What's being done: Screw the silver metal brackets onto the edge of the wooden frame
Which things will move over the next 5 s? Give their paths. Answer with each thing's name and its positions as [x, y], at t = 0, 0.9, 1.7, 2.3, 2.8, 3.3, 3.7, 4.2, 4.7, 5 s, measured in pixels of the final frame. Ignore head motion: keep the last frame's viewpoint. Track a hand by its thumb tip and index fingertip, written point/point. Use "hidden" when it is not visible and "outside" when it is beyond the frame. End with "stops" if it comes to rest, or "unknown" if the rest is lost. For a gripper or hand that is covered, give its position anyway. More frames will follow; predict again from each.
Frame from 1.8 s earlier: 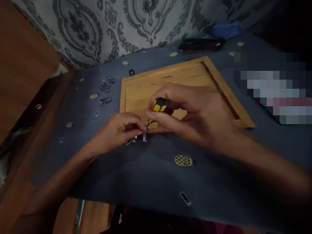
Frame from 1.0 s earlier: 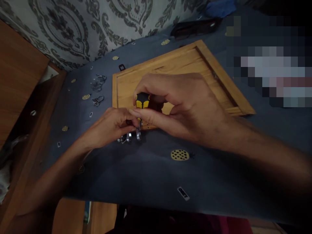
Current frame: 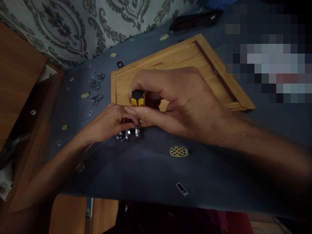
right hand: [128, 104]/[139, 108] [125, 105]/[140, 107] [126, 106]/[137, 107] [128, 105]/[136, 105] [126, 105]/[137, 105] [125, 106]/[135, 106] [125, 106]/[134, 106] [125, 107]/[134, 108] [119, 110]/[134, 109] [122, 103]/[138, 102]

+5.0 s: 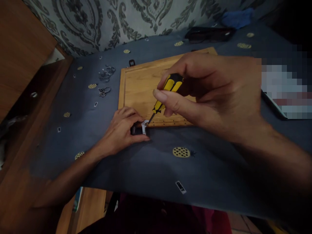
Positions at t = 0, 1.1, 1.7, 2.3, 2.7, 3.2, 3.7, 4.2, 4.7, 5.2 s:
yellow and black screwdriver: [164, 95] [174, 107] [176, 104] [173, 101] [170, 101] [168, 105] [161, 109] [145, 103] [142, 94] [148, 92]
right hand: [148, 94]/[161, 97] [177, 87]/[180, 97] [191, 84]/[185, 94] [188, 78]/[183, 92] [179, 80]/[182, 88] [176, 86]/[178, 92] [162, 94]/[170, 96] [127, 96]/[150, 96] [128, 88]/[144, 91] [136, 93]/[153, 89]

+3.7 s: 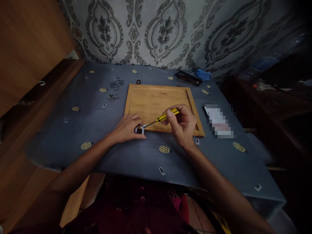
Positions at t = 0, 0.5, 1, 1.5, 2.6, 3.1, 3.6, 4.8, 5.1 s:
yellow and black screwdriver: [162, 118] [155, 113] [155, 108] [157, 108] [163, 110] [160, 111] [159, 111] [162, 110] [163, 110]
right hand: [166, 111]/[167, 112] [149, 108]/[157, 110] [149, 103]/[156, 107] [151, 107]/[160, 107] [160, 107]/[163, 104] [157, 109]/[160, 105] [156, 108]/[159, 105] [158, 107]/[162, 107] [158, 106]/[164, 107]

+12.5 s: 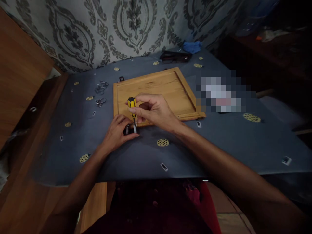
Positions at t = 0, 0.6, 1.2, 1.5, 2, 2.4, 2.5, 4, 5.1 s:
left hand: [139, 133]/[134, 125] [139, 133]/[134, 126] [135, 131]/[128, 121] [143, 140]/[135, 125] [142, 137]/[134, 126] [141, 135]/[135, 126] [141, 135]/[135, 126] [139, 139]/[131, 125] [140, 135]/[134, 124]
right hand: [126, 111]/[134, 111] [125, 115]/[134, 108] [127, 105]/[142, 102] [125, 109]/[140, 104] [125, 108]/[139, 105] [125, 111]/[126, 105] [125, 112]/[129, 106] [122, 112]/[135, 107] [125, 112]/[127, 107]

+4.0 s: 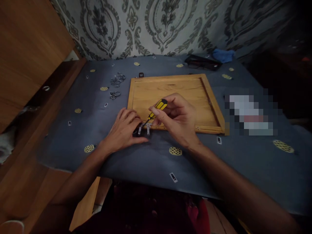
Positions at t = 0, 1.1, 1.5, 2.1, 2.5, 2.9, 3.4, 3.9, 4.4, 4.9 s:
yellow and black screwdriver: [156, 112] [157, 109] [160, 111] [162, 110] [166, 110] [170, 105] [164, 107] [161, 111] [162, 112] [165, 110]
right hand: [148, 110]/[161, 107] [151, 110]/[151, 105] [149, 114]/[160, 109] [155, 115]/[158, 112] [158, 109]/[167, 114] [162, 100]/[174, 108] [156, 106]/[164, 111] [151, 113]/[157, 113] [152, 114]/[169, 119] [154, 109]/[168, 115]

